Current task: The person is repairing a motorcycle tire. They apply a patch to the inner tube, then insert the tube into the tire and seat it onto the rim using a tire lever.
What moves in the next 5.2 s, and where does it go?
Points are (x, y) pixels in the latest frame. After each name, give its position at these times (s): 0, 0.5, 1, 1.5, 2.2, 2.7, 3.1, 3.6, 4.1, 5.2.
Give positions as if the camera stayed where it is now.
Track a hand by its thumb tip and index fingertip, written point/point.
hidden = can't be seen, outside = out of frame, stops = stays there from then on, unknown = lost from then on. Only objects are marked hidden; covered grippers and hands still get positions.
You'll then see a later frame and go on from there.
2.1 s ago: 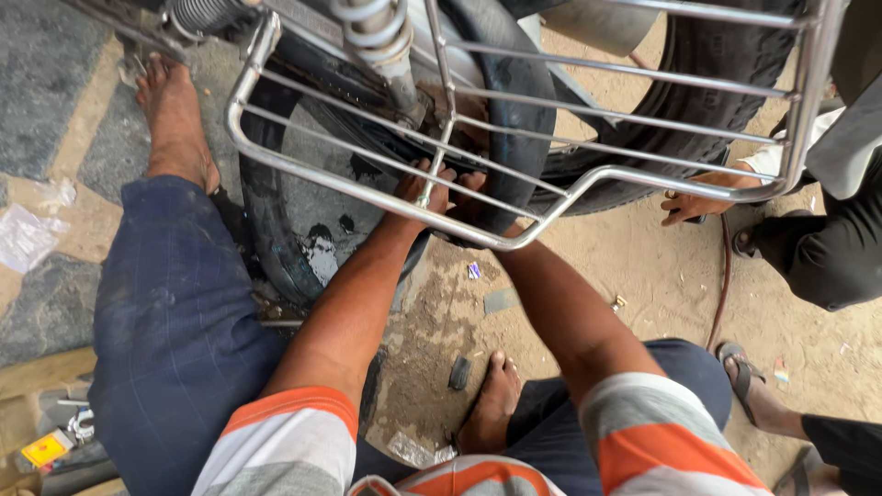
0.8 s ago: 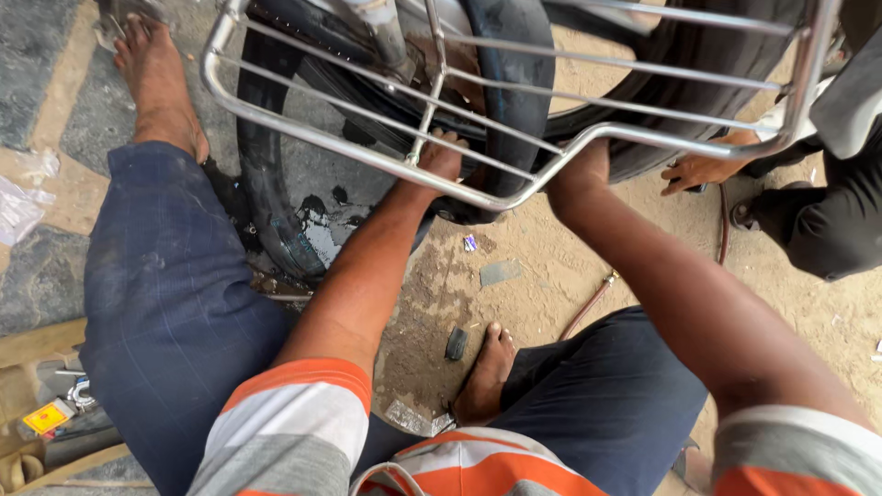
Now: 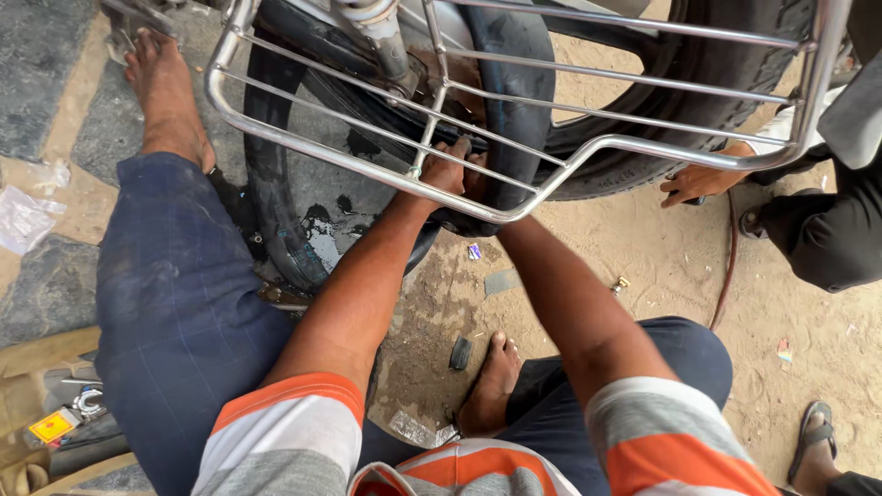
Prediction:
black rubber inner tube: (514, 124) (512, 122) (516, 123) (514, 112) (519, 123) (515, 100) (499, 105) (508, 122) (450, 127) (477, 121)
motorcycle wheel with black tire: (586, 83) (580, 81) (593, 87) (591, 74) (583, 88) (572, 60) (559, 66) (581, 79) (525, 77) (546, 79)
left hand: (467, 180)/(467, 140) (434, 143)/(429, 138) (442, 160)/(443, 151) (450, 163)/(453, 155) (465, 164)/(468, 139) (468, 161)/(468, 133) (431, 150)/(429, 138) (450, 171)/(451, 153) (463, 168)/(459, 145) (506, 196)/(494, 163)
right hand: (504, 183)/(504, 169) (557, 184)/(557, 169) (560, 174)/(557, 158) (505, 178)/(502, 164) (485, 174)/(483, 158) (458, 168)/(455, 151) (548, 170)/(549, 150) (562, 172)/(566, 152) (585, 241)/(589, 225) (624, 169)/(605, 160)

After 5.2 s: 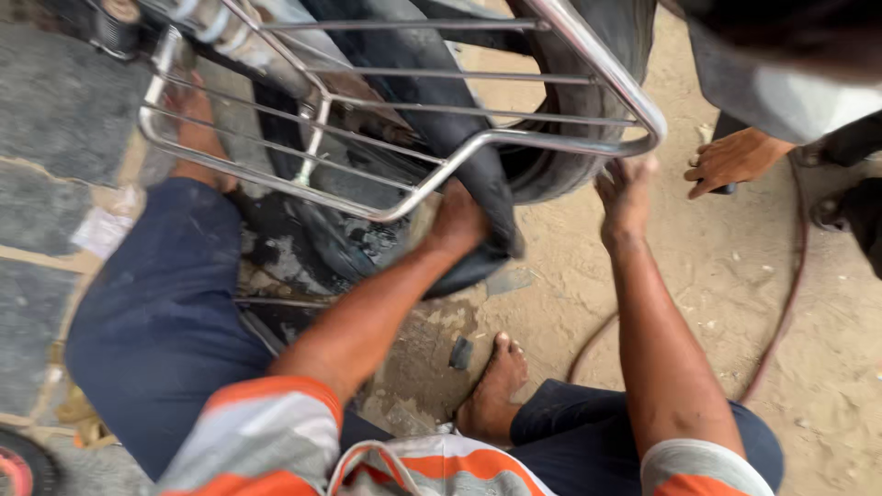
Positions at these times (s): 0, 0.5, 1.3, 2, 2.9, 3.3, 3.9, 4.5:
black rubber inner tube: (458, 138) (461, 154) (466, 144) (468, 158) (487, 176) (492, 193) (549, 243) (531, 175)
motorcycle wheel with black tire: (489, 90) (484, 85) (497, 83) (500, 100) (496, 113) (455, 117) stops
left hand: (497, 205)/(481, 175) (558, 194)/(537, 156) (571, 196)/(559, 166) (487, 195)/(489, 172) (544, 184)/(527, 160) (485, 219)/(490, 213) (360, 219)/(342, 232) (275, 135)/(294, 127)
right hand: (629, 166)/(613, 159) (561, 168)/(543, 160) (587, 199)/(554, 188) (701, 179)/(667, 141) (616, 149)/(583, 139) (513, 250)/(545, 212) (583, 173)/(583, 182) (570, 190)/(624, 156)

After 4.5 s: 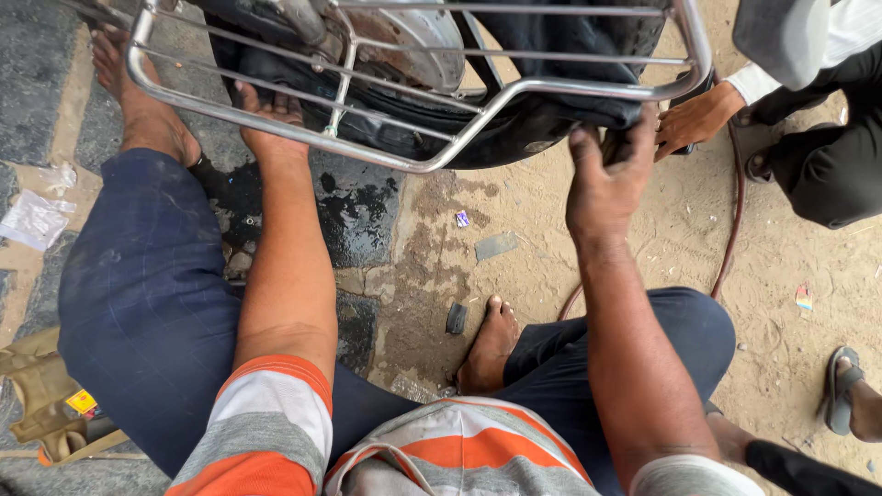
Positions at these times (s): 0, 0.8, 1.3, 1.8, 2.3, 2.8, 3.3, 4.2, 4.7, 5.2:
black rubber inner tube: (531, 127) (503, 156) (511, 127) (521, 117) (529, 71) (535, 65) (530, 64) (527, 64) (521, 77) (499, 60)
motorcycle wheel with black tire: (475, 62) (475, 62) (475, 62) (475, 62) (475, 62) (475, 62) (475, 62) (475, 62) (478, 83) (465, 67)
left hand: (238, 84)/(257, 77) (246, 86)/(275, 100) (234, 89)/(260, 81) (273, 90)/(284, 91) (353, 116)/(316, 123) (409, 142)/(406, 106) (415, 120)/(415, 95) (431, 146)/(435, 126) (428, 153)/(431, 131) (433, 158)/(424, 132)
right hand: (589, 134)/(642, 99) (527, 144)/(583, 112) (558, 110)/(568, 94) (580, 96)/(613, 86) (480, 176)/(467, 133) (482, 163)/(477, 126) (468, 163)/(476, 137) (484, 172)/(485, 125) (483, 171)/(497, 140) (473, 169)/(473, 132)

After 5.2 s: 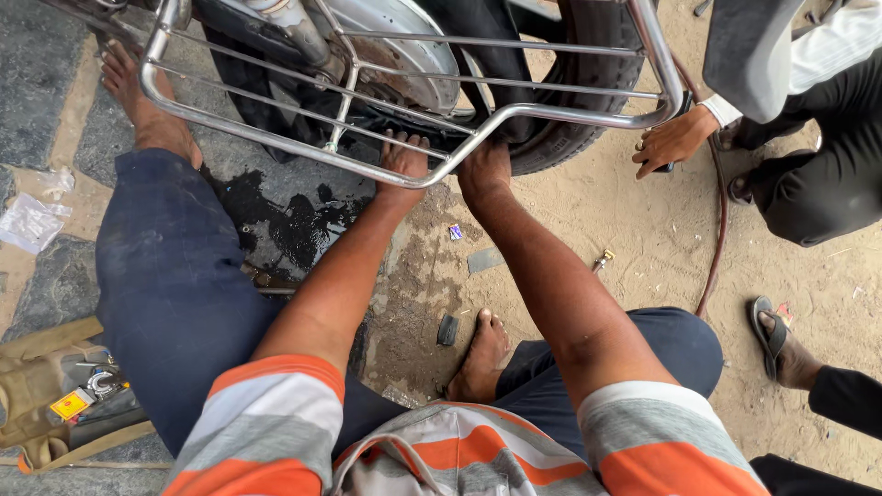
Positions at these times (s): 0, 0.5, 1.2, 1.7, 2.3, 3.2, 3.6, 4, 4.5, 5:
black rubber inner tube: (499, 76) (529, 105) (542, 83) (534, 75) (302, 142) (292, 134) (290, 130) (527, 92) (547, 43) (551, 40)
motorcycle wheel with black tire: (469, 76) (471, 114) (499, 90) (485, 86) (469, 132) (476, 127) (475, 117) (486, 92) (487, 46) (487, 46)
left hand: (434, 166)/(426, 142) (420, 165)/(436, 142) (399, 150)/(418, 112) (420, 124)/(418, 126) (425, 150)/(425, 118) (449, 134)/(441, 129) (445, 131)/(438, 126) (446, 129)/(440, 123) (436, 138)/(443, 128) (454, 131)/(447, 126)
right hand: (472, 177)/(473, 142) (492, 157)/(497, 131) (486, 151)/(486, 125) (482, 151)/(493, 131) (501, 158)/(493, 127) (492, 159)/(506, 145) (466, 147)/(469, 127) (443, 140)/(458, 134) (464, 130)/(472, 121) (460, 153)/(469, 141)

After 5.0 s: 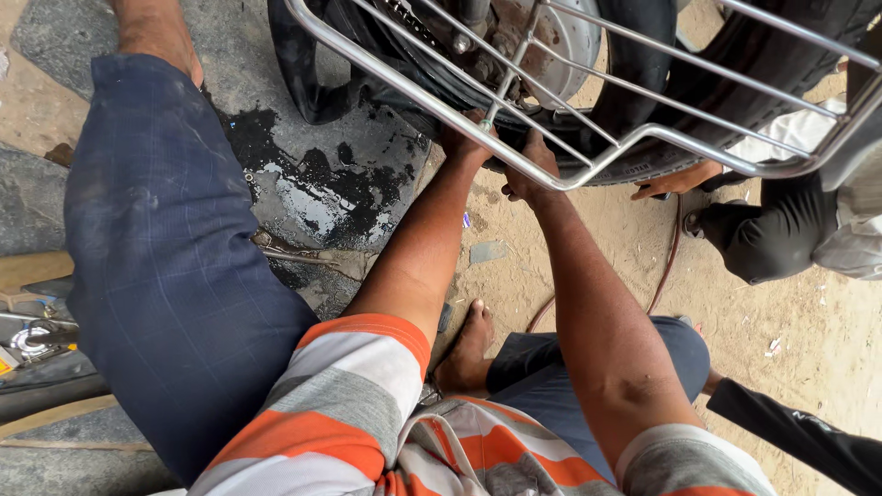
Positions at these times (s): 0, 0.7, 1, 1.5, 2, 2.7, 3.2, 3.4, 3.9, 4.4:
black rubber inner tube: (634, 76) (656, 51) (656, 58) (648, 75) (654, 59) (649, 53) (656, 52) (662, 49) (645, 63) (656, 47)
left hand: (491, 123)/(481, 114) (496, 110)/(481, 115) (491, 114)/(480, 113) (478, 129)/(474, 109) (500, 101)/(481, 84) (487, 88)/(489, 95) (490, 98)/(492, 101) (491, 97)/(492, 98) (489, 111)/(480, 108) (488, 153)/(482, 127)
right hand: (511, 155)/(520, 145) (510, 139)/(515, 128) (495, 142)/(503, 131) (533, 79)/(532, 77) (525, 77)/(521, 77) (521, 85)/(514, 84) (526, 88)/(515, 87) (533, 85)/(520, 84) (536, 88)/(522, 83) (552, 87)/(538, 76)

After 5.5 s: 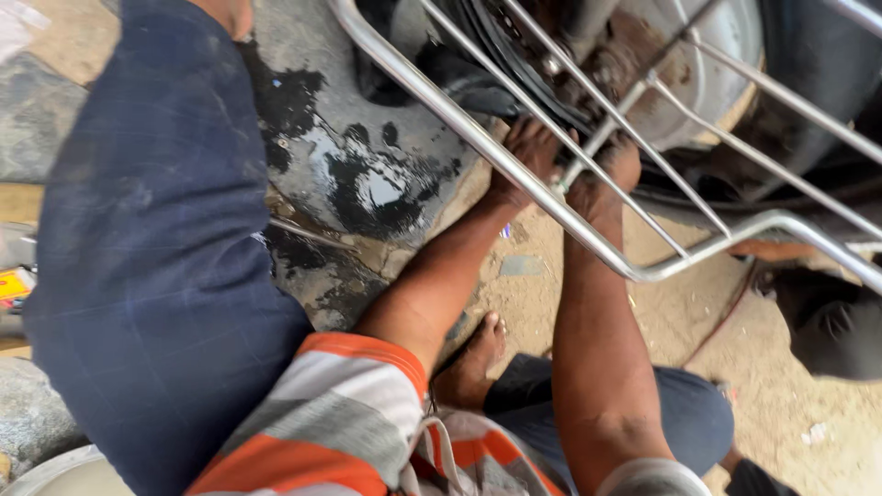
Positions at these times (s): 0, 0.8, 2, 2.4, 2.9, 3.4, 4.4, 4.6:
black rubber inner tube: (806, 96) (427, 82) (750, 125) stops
left hand: (553, 170)/(554, 129) (291, 156)/(271, 139) (576, 113)/(574, 100) (584, 107)/(580, 88) (587, 112)/(579, 86) (584, 113)/(579, 88) (573, 122)/(566, 93) (568, 126)/(561, 99)
right hand: (624, 117)/(606, 114) (604, 115)/(593, 106) (610, 127)/(594, 115) (612, 128)/(599, 116) (619, 127)/(599, 116) (614, 132)/(590, 120) (623, 127)/(600, 116) (624, 129)/(601, 118)

